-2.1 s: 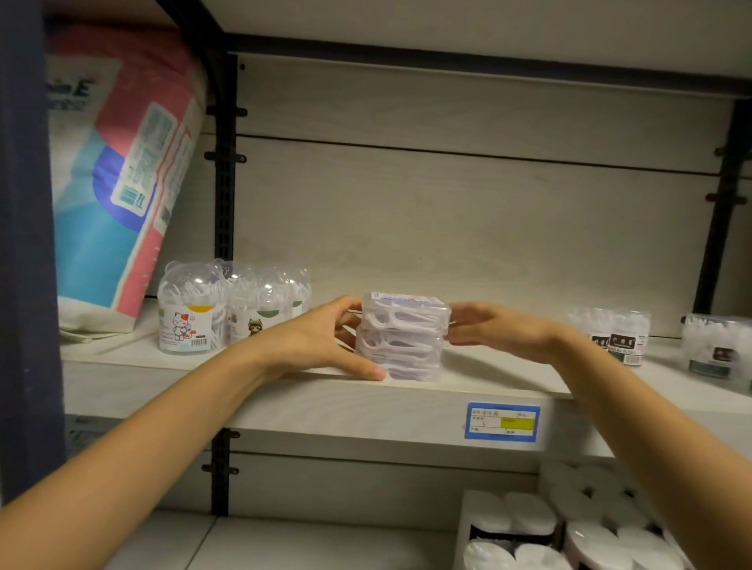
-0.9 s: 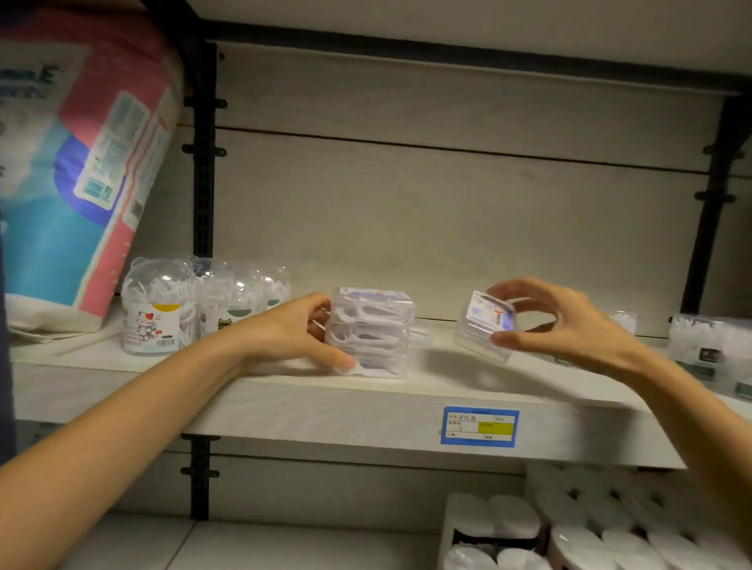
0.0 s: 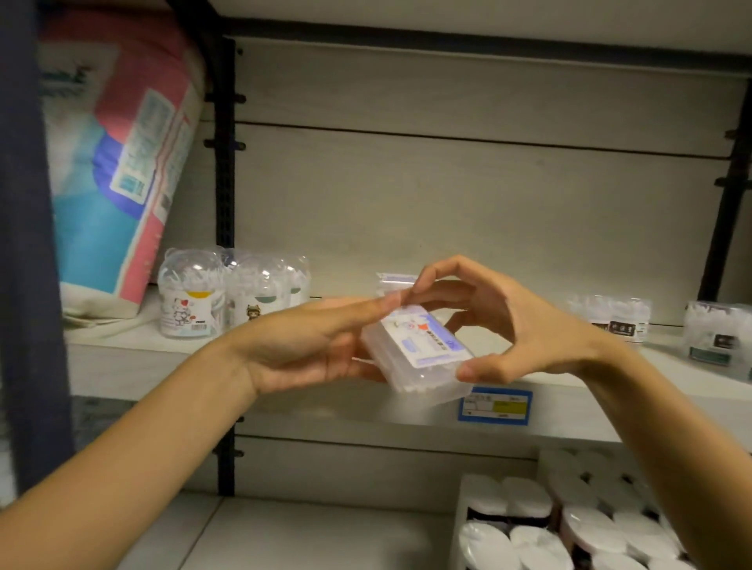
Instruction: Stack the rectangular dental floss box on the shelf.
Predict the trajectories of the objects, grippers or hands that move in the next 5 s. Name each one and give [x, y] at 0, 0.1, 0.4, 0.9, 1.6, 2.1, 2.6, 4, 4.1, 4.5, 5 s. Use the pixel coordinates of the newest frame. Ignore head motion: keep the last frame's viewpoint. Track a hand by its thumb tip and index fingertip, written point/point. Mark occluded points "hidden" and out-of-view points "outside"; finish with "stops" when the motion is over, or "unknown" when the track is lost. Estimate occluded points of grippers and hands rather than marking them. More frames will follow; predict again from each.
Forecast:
clear rectangular floss box: [419, 354] [413, 358] [399, 311] [415, 314] [414, 347] [408, 347] stops
clear rectangular floss box: hidden hidden hidden hidden hidden hidden [502, 292] [411, 323] [405, 322] [393, 319] [393, 319]
left hand: [403, 307]/[437, 317] [398, 323]/[434, 322] [404, 302]/[392, 274] [410, 340]/[394, 289] [400, 347]/[377, 328] [398, 349]/[360, 329] [425, 335]/[406, 266] [397, 349]/[390, 328] [390, 347]/[383, 330] [379, 332]/[366, 305] [631, 281]/[607, 265]
right hand: [448, 368]/[411, 294] [438, 372]/[399, 291] [395, 377]/[405, 269] [416, 345]/[419, 280] [476, 290]/[466, 285] [425, 330]/[431, 308] [535, 267]/[501, 314] [443, 342]/[448, 322] [435, 341]/[439, 325] [525, 355]/[514, 324] [645, 286]/[638, 259]

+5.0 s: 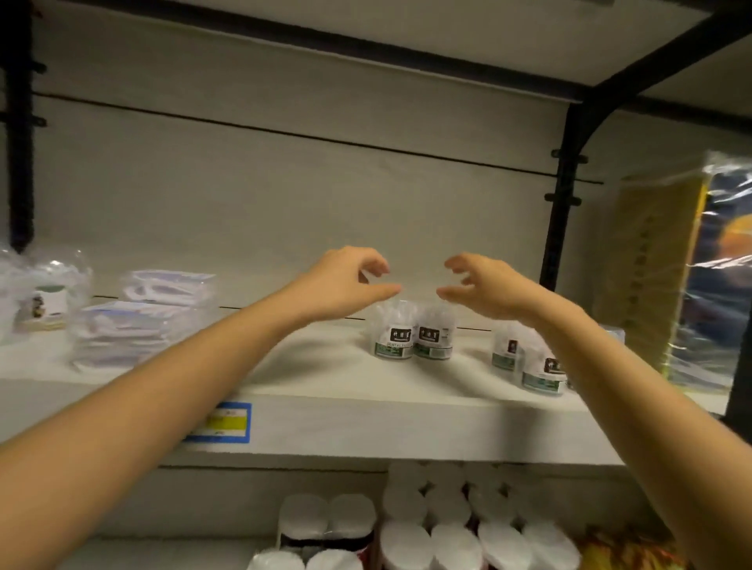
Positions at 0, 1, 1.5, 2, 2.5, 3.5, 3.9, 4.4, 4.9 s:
clear rectangular floss box: hidden hidden hidden hidden hidden [393, 333] [389, 328] [392, 294] [284, 384]
round floss tub with black and green label: [394, 330] [392, 313] [516, 321] [572, 361] [550, 360] [561, 361] [561, 361] hidden hidden
round floss tub with black and green label: [435, 330] [464, 315] [599, 325] [646, 365] [609, 365] [618, 368] [618, 368] hidden hidden
left hand: [403, 284]/[394, 268] [405, 293]/[382, 299] [555, 314]/[509, 292] [599, 346]/[566, 306] [584, 352]/[547, 315] [382, 295]/[379, 307] [372, 283]/[373, 317] [369, 338]/[370, 248] [264, 440]/[272, 330]
right hand: [435, 290]/[441, 264] [478, 299]/[434, 262] [623, 312]/[547, 258] [653, 354]/[609, 302] [619, 360]/[584, 312] [390, 320]/[409, 313] [388, 325]/[404, 331] [412, 259]/[391, 295] [299, 446]/[296, 334]

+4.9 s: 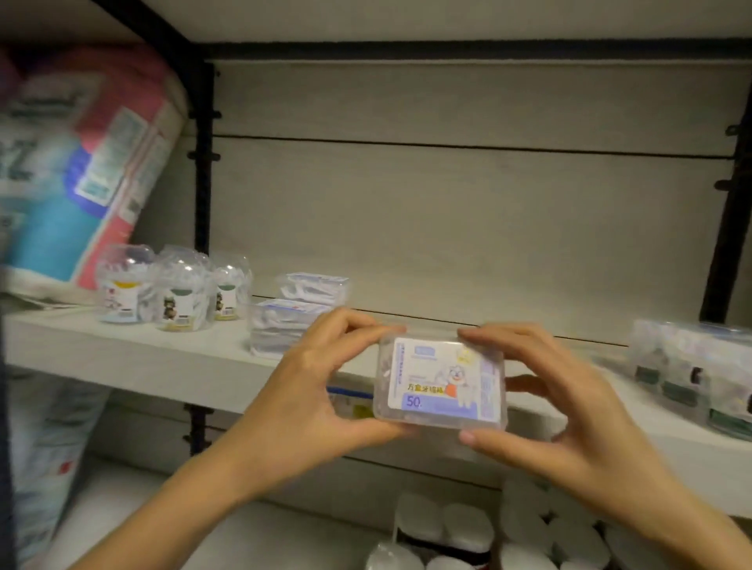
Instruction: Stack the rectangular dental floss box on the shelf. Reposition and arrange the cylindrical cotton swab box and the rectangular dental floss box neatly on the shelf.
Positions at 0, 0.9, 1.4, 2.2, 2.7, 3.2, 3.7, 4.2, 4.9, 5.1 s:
clear rectangular floss box: [441, 382] [295, 289] [286, 291] stops
clear domed jar with white cat label: [126, 286] [126, 286] [126, 286] [126, 286] [106, 257] [38, 231] [298, 243] [439, 331] [422, 321] [419, 314]
clear domed jar with dark cat label: [184, 290] [184, 290] [184, 290] [184, 290] [169, 265] [125, 240] [405, 264] [513, 339] [482, 328] [472, 321]
left hand: [422, 432]/[423, 330] [277, 290]/[285, 287] [250, 274]/[265, 263] [134, 246]/[138, 229] [115, 220]/[126, 209] [25, 179]/[94, 202] [328, 180]/[319, 177] [473, 298]/[439, 271] [432, 308]/[432, 273] [427, 302]/[427, 270]
right hand: [462, 443]/[452, 334] [299, 276]/[316, 265] [316, 266]/[337, 256] [135, 256]/[192, 228] [132, 236]/[185, 215] [64, 197]/[156, 184] [375, 223]/[414, 185] [498, 312]/[509, 278] [483, 314]/[484, 282] [475, 308]/[477, 279]

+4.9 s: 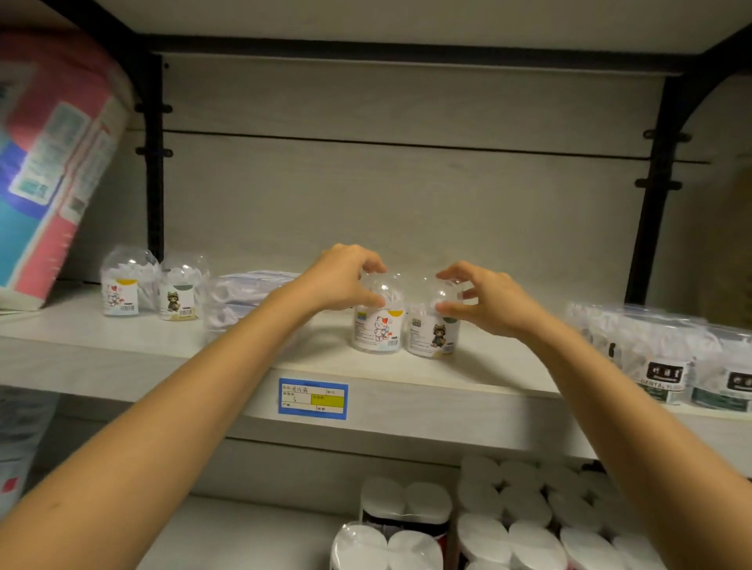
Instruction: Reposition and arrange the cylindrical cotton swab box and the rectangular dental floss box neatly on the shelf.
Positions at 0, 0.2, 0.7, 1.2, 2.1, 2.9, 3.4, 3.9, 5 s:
clear domed jar with white cat label: [128, 282] [128, 282] [128, 282] [128, 282] [125, 284] outside [297, 271] [355, 321] [361, 326]
clear domed jar with dark cat label: [183, 288] [183, 288] [183, 288] [183, 288] [173, 288] [42, 264] [389, 268] [423, 328] [419, 338]
left hand: [386, 300]/[387, 267] [383, 295]/[383, 264] [376, 243]/[361, 231] [41, 275]/[25, 305] [137, 259]/[136, 246] outside/[35, 225] [315, 243]/[301, 212] [379, 298]/[362, 261] [205, 247]/[227, 280]
right hand: [433, 304]/[435, 275] [428, 299]/[430, 272] [439, 253]/[441, 238] [63, 349]/[102, 339] [152, 274]/[179, 246] outside/[69, 189] [366, 251]/[384, 199] [410, 309]/[417, 264] [279, 257]/[301, 271]

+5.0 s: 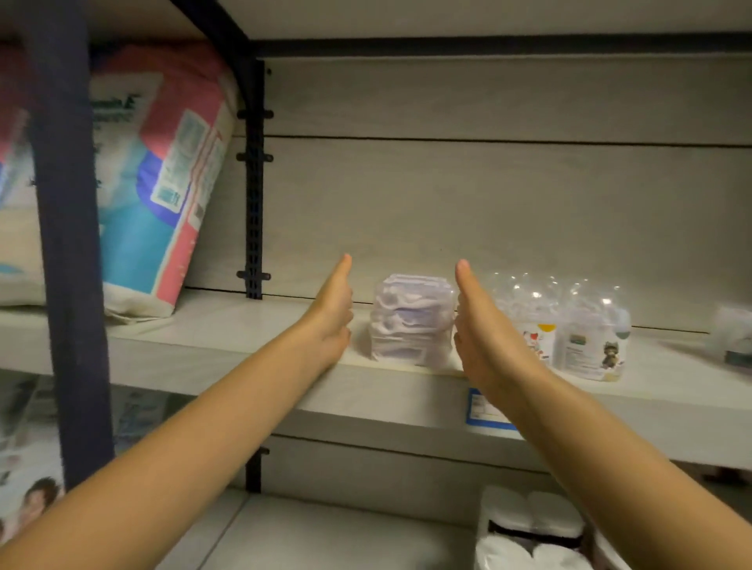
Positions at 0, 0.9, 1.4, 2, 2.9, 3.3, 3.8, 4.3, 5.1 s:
clear rectangular floss box: [417, 282] [262, 268] hidden hidden [266, 275] [266, 275] [266, 275] [266, 275] [276, 245]
clear rectangular floss box: [410, 349] [250, 328] stops
clear rectangular floss box: [412, 321] [248, 303] [237, 301] stops
clear rectangular floss box: [414, 295] [247, 278] [236, 275] [204, 258] [425, 323] [451, 322] stops
left hand: [355, 252]/[354, 284] [235, 246]/[274, 281] [226, 259]/[243, 274] [202, 271]/[206, 232] [402, 315]/[404, 298] [431, 313]/[431, 298] [283, 209]/[292, 217] [245, 246]/[252, 264] [256, 245]/[266, 224]
right hand: [456, 261]/[450, 275] [293, 260]/[256, 287] [275, 255]/[287, 286] [267, 265]/[271, 240] [445, 320]/[448, 301] [466, 323]/[470, 297] [377, 219]/[374, 238] [291, 252]/[307, 268] [299, 245]/[304, 226]

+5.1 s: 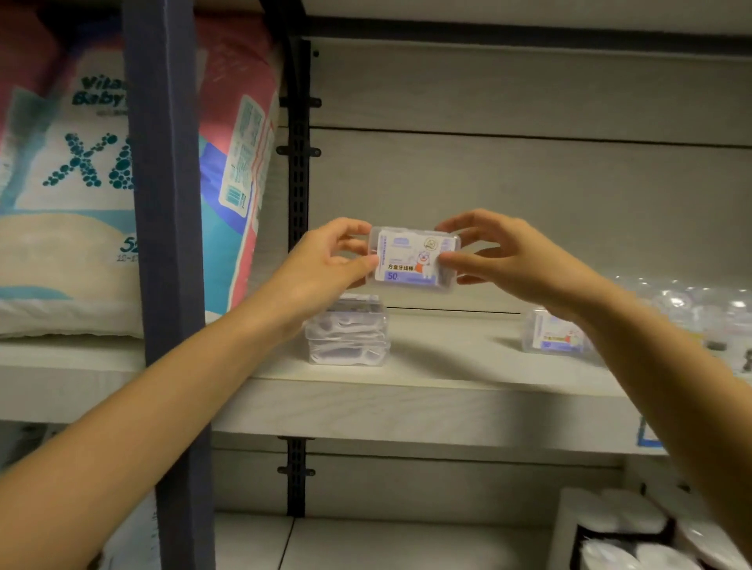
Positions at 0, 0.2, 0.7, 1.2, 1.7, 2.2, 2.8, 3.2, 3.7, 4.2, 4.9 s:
clear rectangular floss box: [414, 257] [466, 272] [482, 325] stops
clear rectangular floss box: [350, 304] [350, 304] [350, 304] [350, 304] [350, 304] [348, 274] [366, 253] [488, 229] [583, 322] [590, 341] [571, 344]
left hand: [379, 257]/[383, 231] [438, 273]/[438, 246] [457, 315]/[450, 302] [460, 284]/[450, 273] [310, 245]/[321, 276] [318, 242]/[334, 261] [331, 250]/[328, 218] [451, 217]/[447, 190] [543, 316]/[536, 291] [560, 329]/[544, 302] [357, 230]/[375, 229]
right hand: [438, 256]/[433, 233] [488, 271]/[479, 254] [495, 320]/[487, 307] [485, 292]/[488, 282] [389, 261]/[388, 284] [376, 258]/[371, 280] [388, 271]/[404, 228] [505, 214]/[493, 193] [587, 312]/[567, 296] [589, 328]/[573, 310] [489, 260]/[464, 270]

